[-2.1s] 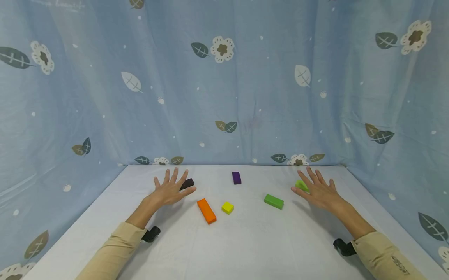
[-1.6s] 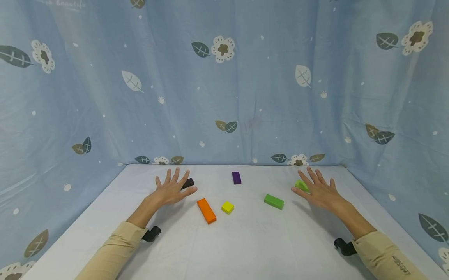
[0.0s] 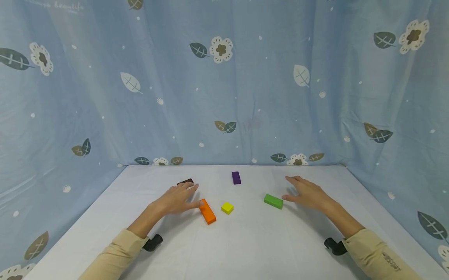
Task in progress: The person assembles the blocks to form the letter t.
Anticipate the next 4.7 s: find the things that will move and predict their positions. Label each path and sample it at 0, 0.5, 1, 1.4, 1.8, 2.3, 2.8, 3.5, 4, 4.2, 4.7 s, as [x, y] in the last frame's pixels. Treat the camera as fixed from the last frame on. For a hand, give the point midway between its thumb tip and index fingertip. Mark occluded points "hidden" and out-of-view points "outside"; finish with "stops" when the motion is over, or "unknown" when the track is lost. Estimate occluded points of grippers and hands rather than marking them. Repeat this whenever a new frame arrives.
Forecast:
long orange block: [207, 212] [207, 212] [207, 212] [207, 211] [207, 211] [207, 211] [206, 209] [210, 204] [213, 201] [215, 201] [222, 201]
left hand: [198, 196] [201, 206] [204, 213] [204, 214] [205, 214] [205, 215] [205, 213] [208, 207] [212, 205] [213, 204] [221, 203]
right hand: [284, 189] [277, 196] [274, 201] stops

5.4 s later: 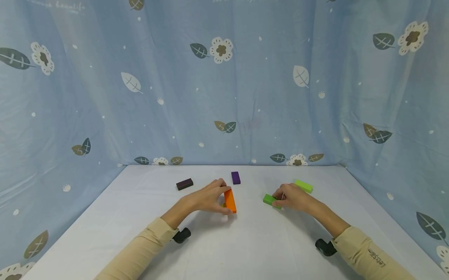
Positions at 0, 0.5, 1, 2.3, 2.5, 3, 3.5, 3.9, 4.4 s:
long orange block: [230, 201] [235, 203] [242, 205] [248, 210] stops
left hand: [230, 203] [235, 204] [242, 207] [249, 211] [249, 211] [249, 212] [246, 217] [246, 219] [247, 221]

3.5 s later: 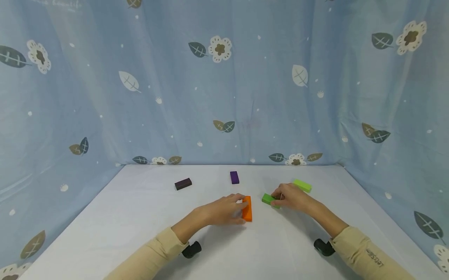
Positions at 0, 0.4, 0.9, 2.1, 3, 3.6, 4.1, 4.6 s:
green block: [270, 201] [270, 200] [270, 200] [270, 200] [265, 197] [259, 192] [257, 190] [255, 190]
right hand: [271, 203] [271, 203] [271, 203] [271, 202] [266, 198] [259, 193] [256, 192] [254, 192]

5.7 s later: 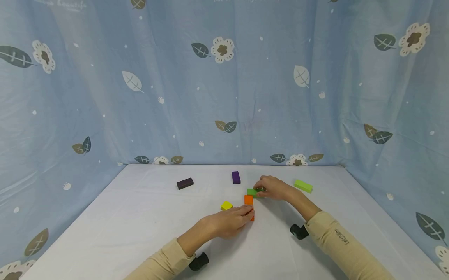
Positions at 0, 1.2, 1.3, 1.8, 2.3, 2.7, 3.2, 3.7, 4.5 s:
right hand: [254, 195] [255, 197] [255, 198] [251, 209] stops

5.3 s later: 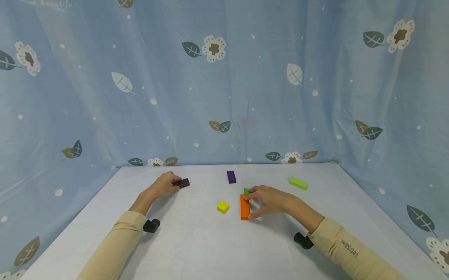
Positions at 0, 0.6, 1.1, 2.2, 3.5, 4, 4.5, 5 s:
dark brown block: [181, 183] [192, 179] [202, 179] [226, 186] [236, 192] stops
left hand: [177, 185] [188, 181] [198, 181] [222, 187] [233, 194] stops

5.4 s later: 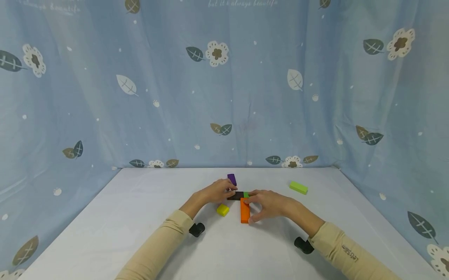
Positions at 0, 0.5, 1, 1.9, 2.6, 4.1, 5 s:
left hand: [234, 194] [229, 184] [226, 180] [229, 181] stops

